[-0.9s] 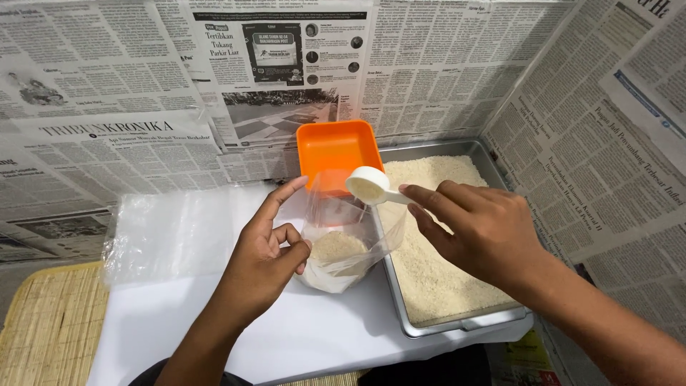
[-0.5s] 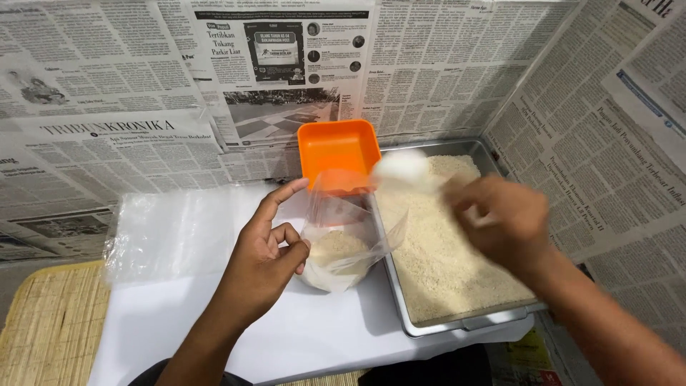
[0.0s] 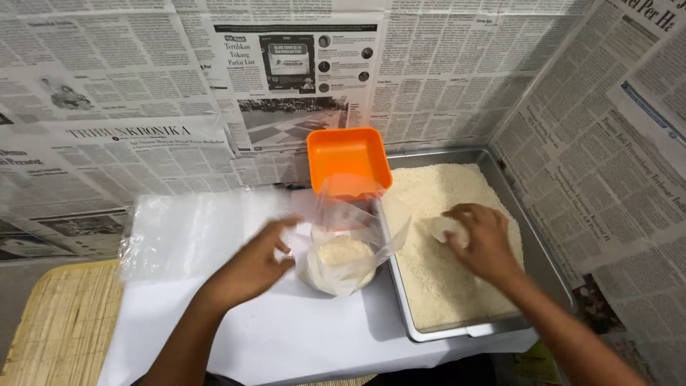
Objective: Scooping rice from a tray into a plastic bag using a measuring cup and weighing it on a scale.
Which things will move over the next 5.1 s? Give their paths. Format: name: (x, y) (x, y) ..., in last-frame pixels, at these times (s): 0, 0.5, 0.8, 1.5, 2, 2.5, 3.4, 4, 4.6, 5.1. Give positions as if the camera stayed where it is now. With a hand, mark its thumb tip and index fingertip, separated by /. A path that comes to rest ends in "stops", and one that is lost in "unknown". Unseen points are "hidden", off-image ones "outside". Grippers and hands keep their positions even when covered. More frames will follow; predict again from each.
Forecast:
clear plastic bag with rice: (345, 249) (342, 247) (338, 247) (344, 93) (348, 98) (345, 108) (345, 105) (320, 170) (334, 260) (342, 262)
left hand: (287, 267)/(296, 225) (304, 265)/(307, 261) (295, 258)/(300, 260) (288, 95)/(288, 92) (302, 99)/(303, 95) (308, 118)/(308, 105) (316, 104)/(319, 97) (274, 158)/(271, 152) (293, 273)/(293, 273) (295, 279)/(297, 235)
right hand: (449, 234)/(445, 214) (376, 262)/(380, 254) (381, 248)/(377, 255) (406, 75)/(403, 84) (400, 85)/(398, 89) (387, 100)/(384, 91) (393, 87)/(391, 84) (395, 158)/(398, 154) (389, 258)/(388, 260) (460, 249)/(461, 228)

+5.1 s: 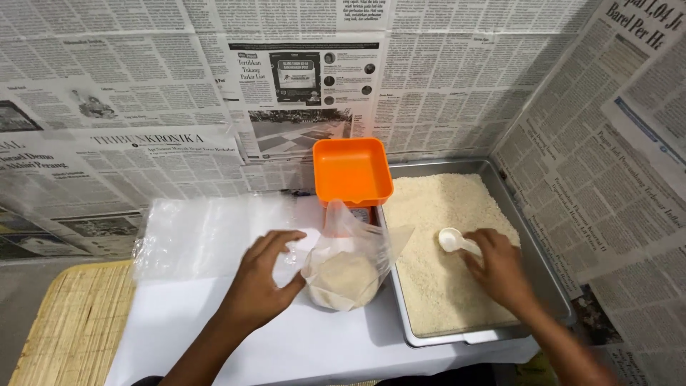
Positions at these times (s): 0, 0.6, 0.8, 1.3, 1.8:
clear plastic bag with rice: (346, 265) (361, 258) (363, 257) (352, 263) (349, 262)
left hand: (302, 281)/(305, 238) (370, 284)/(363, 283) (374, 290)/(365, 289) (303, 250)/(337, 248) (311, 263)/(322, 261)
right hand: (464, 258)/(466, 236) (479, 257)/(473, 235) (477, 255)/(474, 238) (466, 253)/(455, 237) (479, 247)/(477, 233)

